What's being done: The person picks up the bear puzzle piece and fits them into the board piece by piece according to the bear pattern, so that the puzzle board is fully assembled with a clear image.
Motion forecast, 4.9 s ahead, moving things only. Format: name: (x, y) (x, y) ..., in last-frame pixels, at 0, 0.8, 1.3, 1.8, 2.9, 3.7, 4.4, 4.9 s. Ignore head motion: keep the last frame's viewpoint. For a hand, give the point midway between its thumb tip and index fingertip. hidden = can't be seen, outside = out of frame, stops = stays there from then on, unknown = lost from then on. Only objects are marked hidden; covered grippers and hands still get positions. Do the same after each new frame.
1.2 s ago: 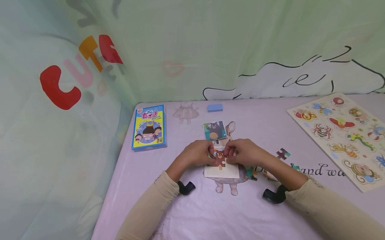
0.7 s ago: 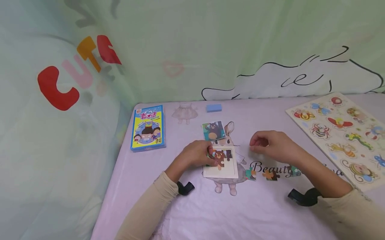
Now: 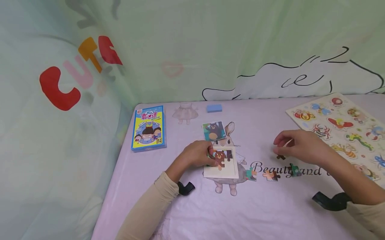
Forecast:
dark brown and teal puzzle piece: (281, 155) (281, 154) (281, 153) (279, 154) (260, 152) (234, 160) (229, 159) (228, 160)
right hand: (281, 149) (290, 151) (289, 154) (288, 155) (267, 153) (244, 159) (239, 160) (239, 160)

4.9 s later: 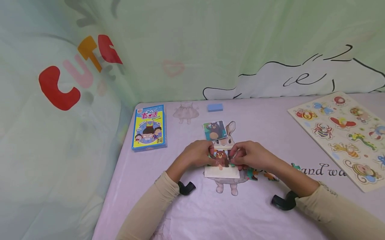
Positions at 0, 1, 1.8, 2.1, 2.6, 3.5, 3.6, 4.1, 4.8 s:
left hand: (223, 160) (223, 160) (229, 158) (229, 158) (229, 158) (229, 158) (227, 157) (218, 151) (218, 150)
right hand: (240, 160) (241, 159) (243, 158) (243, 158) (244, 158) (244, 158) (244, 158) (244, 158) (263, 168)

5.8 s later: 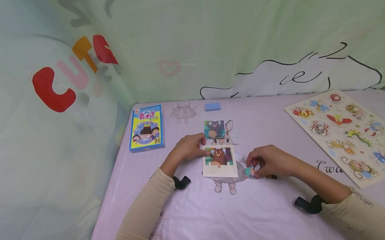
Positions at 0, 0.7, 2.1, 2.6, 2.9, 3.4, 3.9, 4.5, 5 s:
teal and orange corner puzzle piece: (250, 172) (249, 169) (228, 162) (219, 159) (213, 162) (210, 166) (210, 167) stops
right hand: (259, 173) (259, 169) (236, 166) (227, 160) (224, 159) (221, 162) stops

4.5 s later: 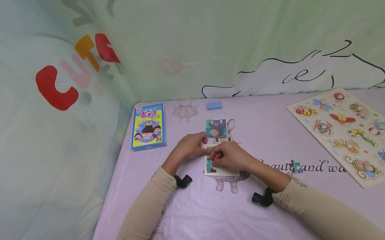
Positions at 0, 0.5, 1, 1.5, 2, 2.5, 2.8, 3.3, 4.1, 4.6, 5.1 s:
right hand: (221, 163) (221, 162) (222, 162) (222, 162) (223, 165) (223, 166) (223, 166) (223, 165) (223, 166) (234, 159) (269, 158)

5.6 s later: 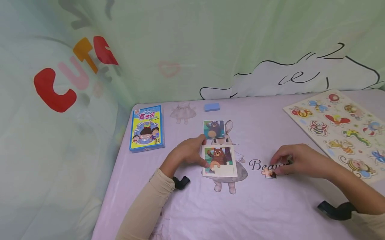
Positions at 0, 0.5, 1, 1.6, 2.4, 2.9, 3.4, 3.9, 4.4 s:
orange and brown puzzle piece: (269, 173) (269, 173) (268, 174) (266, 172) (244, 163) (227, 165) (219, 167) stops
right hand: (281, 168) (280, 173) (278, 172) (278, 172) (258, 162) (241, 163) (234, 164) (231, 165) (231, 165)

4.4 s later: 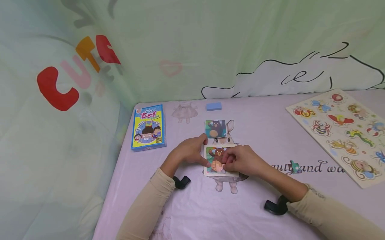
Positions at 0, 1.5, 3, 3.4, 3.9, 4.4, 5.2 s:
teal green corner puzzle piece: (294, 167) (294, 167) (294, 167) (295, 166) (291, 169) (268, 169) (237, 169)
left hand: (218, 155) (224, 161) stops
right hand: (233, 165) (236, 166) (294, 164) (297, 166) (295, 164) (274, 164) (248, 164)

